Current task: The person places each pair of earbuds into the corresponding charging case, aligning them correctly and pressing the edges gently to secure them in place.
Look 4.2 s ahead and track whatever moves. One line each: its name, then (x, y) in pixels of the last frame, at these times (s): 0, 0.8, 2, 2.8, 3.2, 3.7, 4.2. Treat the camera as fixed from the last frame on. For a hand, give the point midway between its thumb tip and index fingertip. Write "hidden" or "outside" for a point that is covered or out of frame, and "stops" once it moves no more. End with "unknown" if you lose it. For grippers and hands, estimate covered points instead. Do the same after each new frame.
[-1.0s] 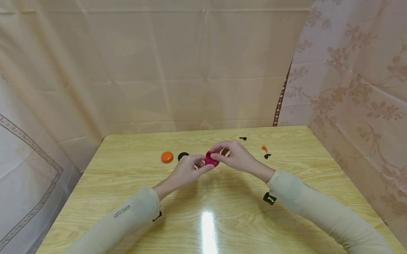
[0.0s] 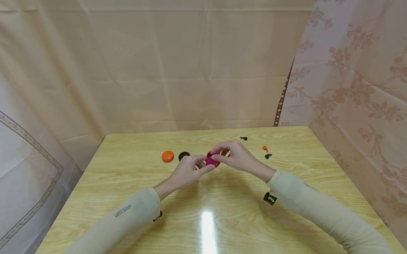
right hand: (212, 157) (214, 150) (218, 157) (215, 155) (215, 156) (216, 159) (220, 157)

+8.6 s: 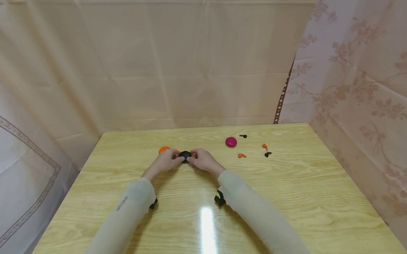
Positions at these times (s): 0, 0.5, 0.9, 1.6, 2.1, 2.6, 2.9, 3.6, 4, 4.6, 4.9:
black round charging case: (185, 156) (184, 156) (184, 157) (184, 156) (194, 149) (210, 153) stops
left hand: (183, 157) (183, 159) (182, 159) (183, 159) (193, 148) (209, 149) (211, 150) (212, 154) (213, 153) (211, 148) (210, 147)
right hand: (188, 156) (189, 157) (188, 156) (187, 156) (198, 149) (214, 158) stops

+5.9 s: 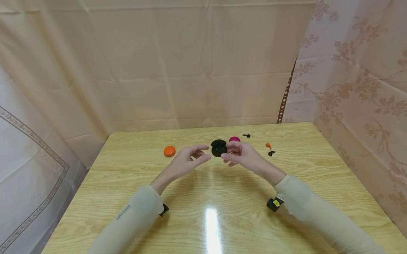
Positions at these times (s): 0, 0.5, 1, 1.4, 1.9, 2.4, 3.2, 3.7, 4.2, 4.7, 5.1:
black round charging case: (219, 148) (214, 152) (212, 152) (211, 152) (212, 152) (209, 151) stops
left hand: (210, 153) (212, 160) (212, 161) (212, 162) (211, 160) (208, 161) (206, 162) stops
right hand: (224, 152) (219, 154) (217, 156) (216, 157) (216, 156) (226, 153) (266, 149) (270, 153) (270, 156) stops

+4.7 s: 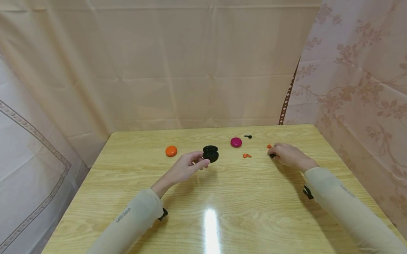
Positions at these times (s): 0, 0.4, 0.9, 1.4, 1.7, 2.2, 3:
black earbud: (272, 155) (272, 156) (272, 156) (270, 154) (267, 153) (259, 151) (244, 155)
right hand: (271, 157) (272, 158) (271, 158) (270, 155) (266, 153) (259, 152) (245, 156)

